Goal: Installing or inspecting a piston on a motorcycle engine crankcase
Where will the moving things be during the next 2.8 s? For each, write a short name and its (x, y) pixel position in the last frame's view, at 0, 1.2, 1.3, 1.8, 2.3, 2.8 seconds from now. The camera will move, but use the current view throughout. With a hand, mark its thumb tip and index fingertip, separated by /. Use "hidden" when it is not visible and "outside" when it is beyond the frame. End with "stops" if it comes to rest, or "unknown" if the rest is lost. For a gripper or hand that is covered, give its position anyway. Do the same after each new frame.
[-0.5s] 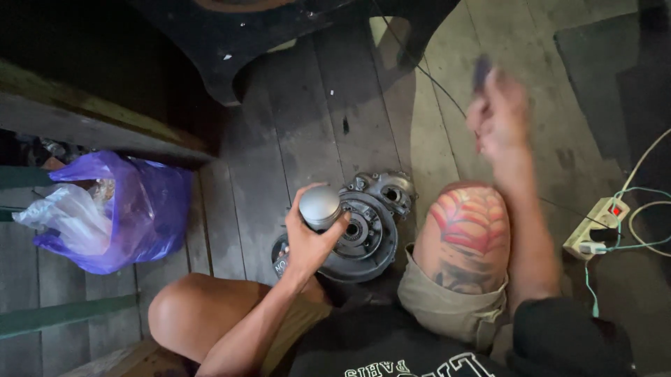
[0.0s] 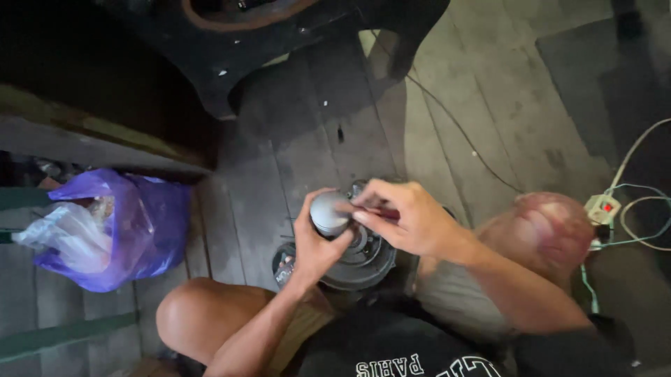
silver metal piston: (330, 213) (339, 234) stops
dark folded sandpaper: (372, 212) (372, 225) (370, 223) (369, 226) (368, 238) (364, 247)
left hand: (357, 226)/(337, 192) (357, 249)/(345, 214) (358, 249)/(344, 214) (359, 246)/(345, 213) (361, 254)/(350, 215) (365, 254)/(349, 215)
right hand: (356, 217)/(356, 207) (364, 233)/(362, 227) (363, 230)/(363, 224) (364, 235)/(365, 228) (358, 247)/(361, 241) (354, 252)/(355, 248)

